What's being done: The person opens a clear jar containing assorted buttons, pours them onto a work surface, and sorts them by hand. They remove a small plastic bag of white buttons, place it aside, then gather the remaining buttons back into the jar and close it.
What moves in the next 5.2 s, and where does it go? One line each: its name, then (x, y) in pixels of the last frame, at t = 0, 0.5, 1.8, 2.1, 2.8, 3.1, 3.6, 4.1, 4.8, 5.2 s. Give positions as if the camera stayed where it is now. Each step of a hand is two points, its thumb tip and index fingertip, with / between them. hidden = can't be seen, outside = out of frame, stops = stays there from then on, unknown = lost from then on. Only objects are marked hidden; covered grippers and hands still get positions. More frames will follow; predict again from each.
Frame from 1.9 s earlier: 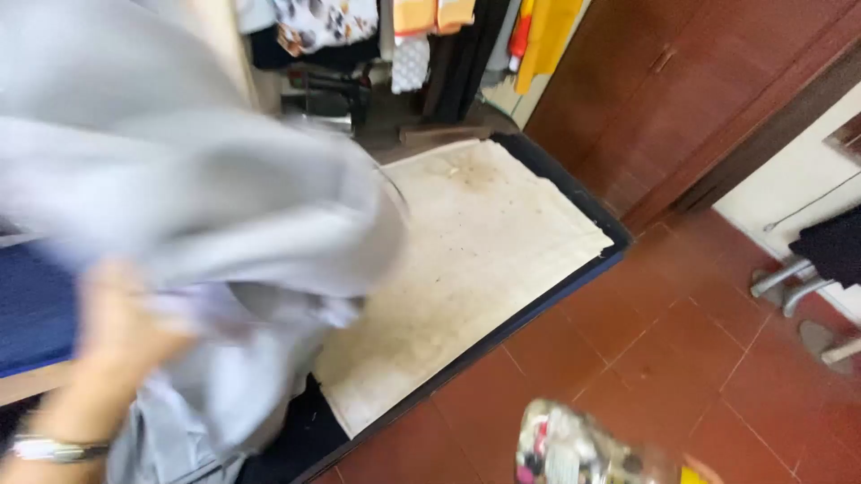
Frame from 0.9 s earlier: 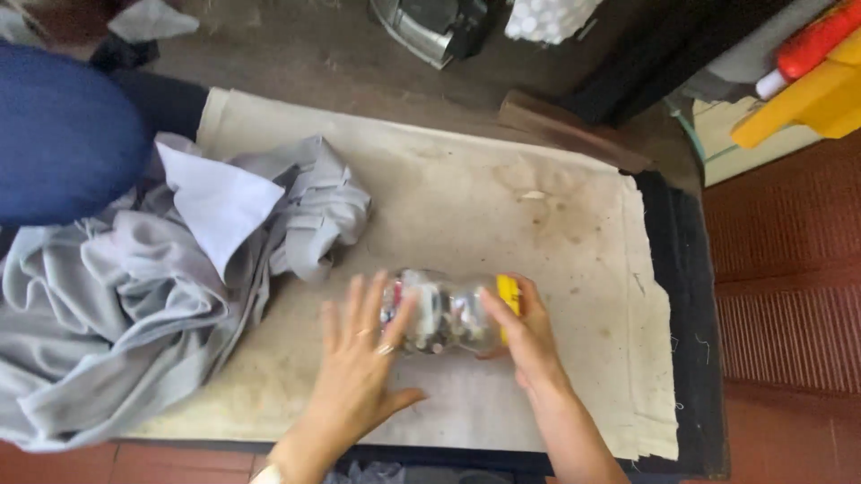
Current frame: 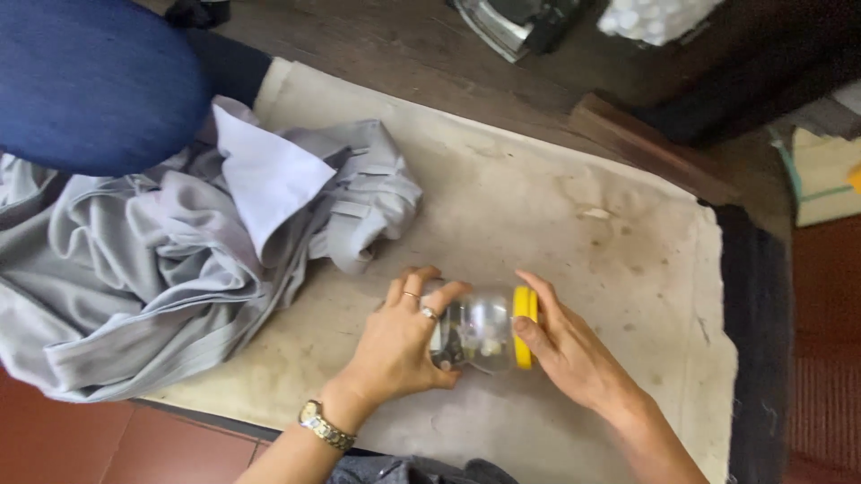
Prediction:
clear bear-shaped plastic jar: (464, 329) (454, 336) (478, 320) (467, 323) (470, 333) (483, 326) (469, 340) (473, 356) (474, 346) (477, 344)
yellow jar lid: (525, 327) (590, 318) (594, 331) stops
pile of assorted buttons: (455, 336) (459, 342) (462, 323) (446, 327) (452, 326) (461, 320) (447, 328) (439, 335) (439, 326) (440, 322)
left hand: (454, 380)/(466, 290) (438, 387)/(432, 294) (462, 383)/(445, 272) (440, 384)/(411, 277) (448, 381)/(418, 295) (457, 378)/(421, 278) (433, 378)/(422, 288) (425, 384)/(433, 300) (426, 380)/(427, 292) (429, 382)/(428, 294)
right hand: (518, 318)/(516, 275) (568, 350)/(580, 281) (555, 288)/(516, 267) (550, 295)/(520, 274) (581, 326)/(544, 288) (559, 314)/(552, 285) (543, 363)/(507, 363) (461, 372)/(437, 353) (449, 359)/(419, 335) (462, 350)/(437, 343)

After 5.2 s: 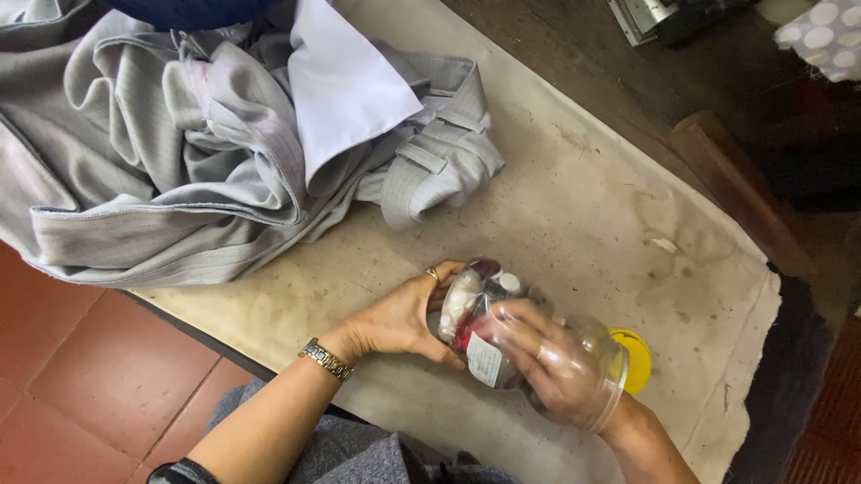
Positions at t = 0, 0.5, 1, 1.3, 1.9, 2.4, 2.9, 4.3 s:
clear bear-shaped plastic jar: (527, 344) (528, 346) (528, 343) (527, 343) (525, 335) (521, 336) (514, 333) (519, 352)
pile of assorted buttons: (491, 307) (491, 307) (492, 305) (491, 315) (484, 311) (478, 311) (474, 310) (486, 334)
left hand: (465, 369)/(482, 271) (464, 365)/(481, 273) (461, 362)/(481, 276) (464, 363)/(481, 276) (469, 360)/(481, 288) (466, 363)/(481, 267) (460, 360)/(473, 265) (474, 387)/(479, 289)
right hand: (512, 347)/(484, 329) (503, 350)/(468, 319) (515, 338)/(484, 328) (517, 317)/(493, 309) (475, 323)/(461, 310) (478, 332)/(469, 329) (489, 342)/(480, 335) (569, 373)/(547, 348)

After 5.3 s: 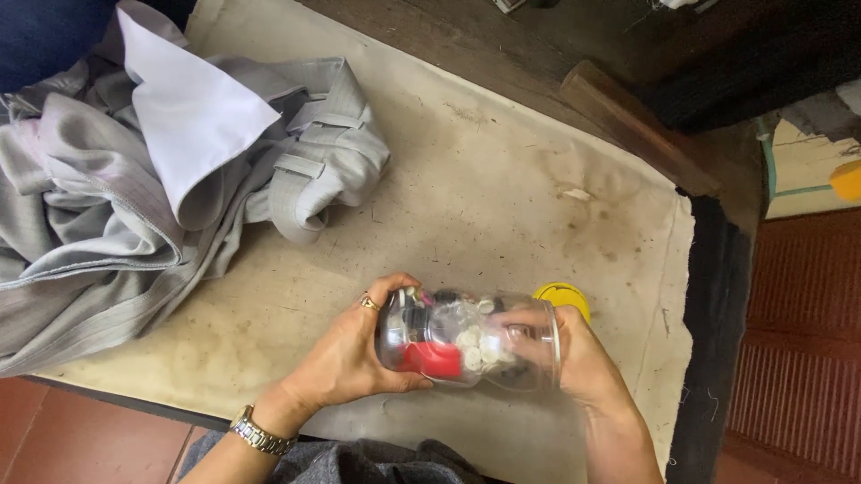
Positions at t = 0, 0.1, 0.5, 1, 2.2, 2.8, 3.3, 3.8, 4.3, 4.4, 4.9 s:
clear bear-shaped plastic jar: (468, 339) (466, 338) (435, 345) (398, 372) (424, 300) (418, 326) (420, 330) (424, 329) (428, 311) (418, 307) (328, 310)
small plastic bag of white buttons: (482, 343) (482, 342) (527, 352) (533, 238) (537, 215) stops
pile of assorted buttons: (433, 323) (432, 322) (414, 336) (393, 366) (389, 288) (386, 319) (391, 321) (403, 318) (406, 300) (399, 297) (468, 267)
left hand: (430, 387)/(416, 288) (427, 387)/(414, 285) (390, 386)/(385, 289) (368, 395)/(362, 305) (365, 334)/(381, 294) (382, 399)/(347, 268) (386, 399)/(354, 281) (390, 383)/(362, 298) (422, 383)/(376, 256) (408, 369)/(371, 262) (303, 373)/(263, 274)
right hand: (503, 340)/(487, 322) (505, 340)/(492, 329) (560, 341)/(558, 316) (556, 239)/(562, 231) (537, 294)/(490, 250) (498, 316)/(482, 274) (506, 315)/(485, 271) (516, 313)/(488, 267) (517, 289)/(486, 254) (517, 287)/(481, 251) (549, 292)/(529, 269)

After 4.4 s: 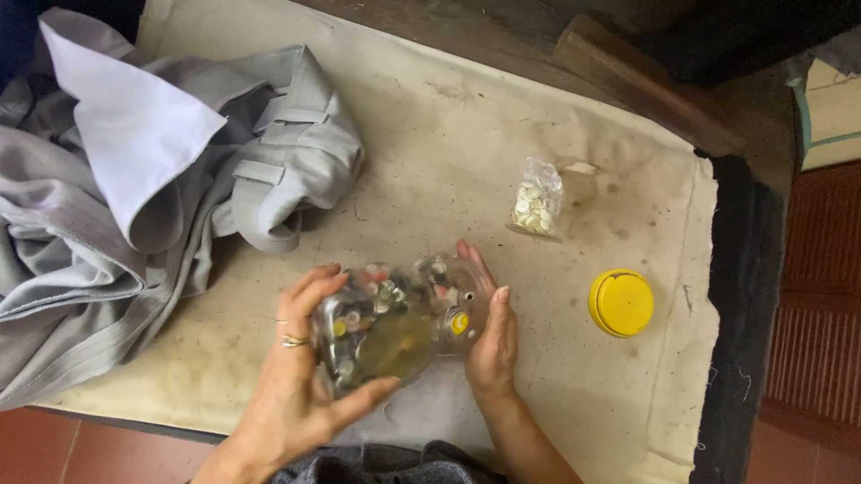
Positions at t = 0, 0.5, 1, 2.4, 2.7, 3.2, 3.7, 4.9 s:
clear bear-shaped plastic jar: (400, 323) (310, 327) (293, 327) (301, 319) (302, 322) (304, 330) stops
pile of assorted buttons: (383, 309) (457, 270) (457, 270) (452, 281) (458, 278) (458, 278) (460, 276) (496, 268)
left hand: (391, 392)/(341, 281) (287, 398)/(235, 297) (269, 391)/(222, 285) (294, 385)/(275, 277) (295, 384)/(278, 280) (291, 382)/(285, 296) (287, 386)/(280, 292) (273, 390)/(275, 286)
right hand: (509, 291)/(470, 250) (549, 290)/(527, 264) (494, 304)/(496, 287) (512, 308)/(510, 289) (492, 307)/(493, 295) (381, 332)/(335, 321) (444, 327)/(434, 321) (508, 321)/(508, 304)

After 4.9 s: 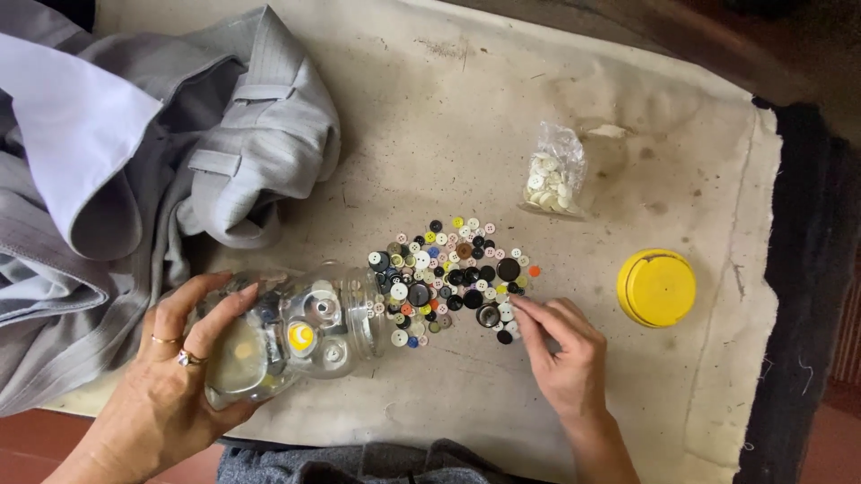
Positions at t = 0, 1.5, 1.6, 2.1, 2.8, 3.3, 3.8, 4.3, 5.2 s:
clear bear-shaped plastic jar: (289, 335) (312, 343) (339, 335) (384, 325) (389, 323) (352, 330) (266, 334) (250, 327) (249, 327)
pile of assorted buttons: (451, 282) (451, 282) (451, 282) (451, 282) (451, 282) (451, 282) (451, 282) (441, 284) (422, 283)
left hand: (258, 399)/(242, 293) (291, 413)/(293, 324) (288, 399)/(337, 318) (333, 387)/(330, 262) (367, 418)/(309, 254) (324, 423)/(242, 264) (231, 405)/(146, 269) (201, 391)/(137, 266) (195, 391)/(141, 268)
right hand: (517, 317)/(516, 299) (534, 319)/(532, 302) (514, 320)/(516, 297) (452, 377)/(441, 360) (481, 339)/(455, 351) (510, 309)/(487, 292) (509, 310)/(509, 296) (481, 313)/(476, 297) (404, 301)/(406, 276)

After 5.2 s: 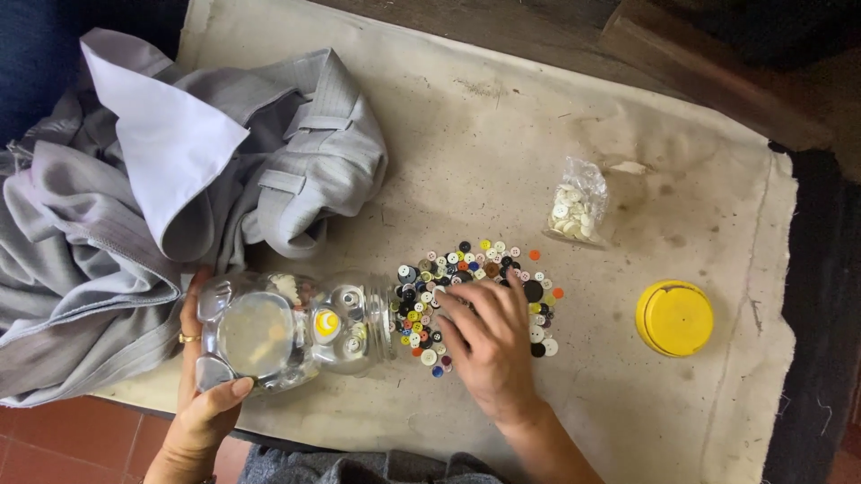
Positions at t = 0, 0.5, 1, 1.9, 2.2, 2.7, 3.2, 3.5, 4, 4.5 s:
clear bear-shaped plastic jar: (292, 331) (290, 330) (289, 330) (284, 337) (285, 341) (282, 357) (278, 364) (271, 371) (269, 371) (365, 362)
left hand: (244, 385)/(203, 271) (244, 384)/(201, 272) (243, 386)/(202, 272) (200, 375)/(204, 296) (200, 382)/(221, 303) (179, 385)/(230, 312) (170, 386)/(203, 318) (174, 387)/(210, 320) (186, 381)/(237, 319) (266, 354)/(327, 302)
right hand: (433, 315)/(438, 292) (438, 297)/(440, 283) (460, 284)/(465, 271) (502, 289)/(496, 258) (503, 291)/(498, 260) (504, 293)/(500, 264) (505, 292)/(499, 264) (505, 292)/(495, 267) (485, 310)/(474, 288) outside/(497, 321)

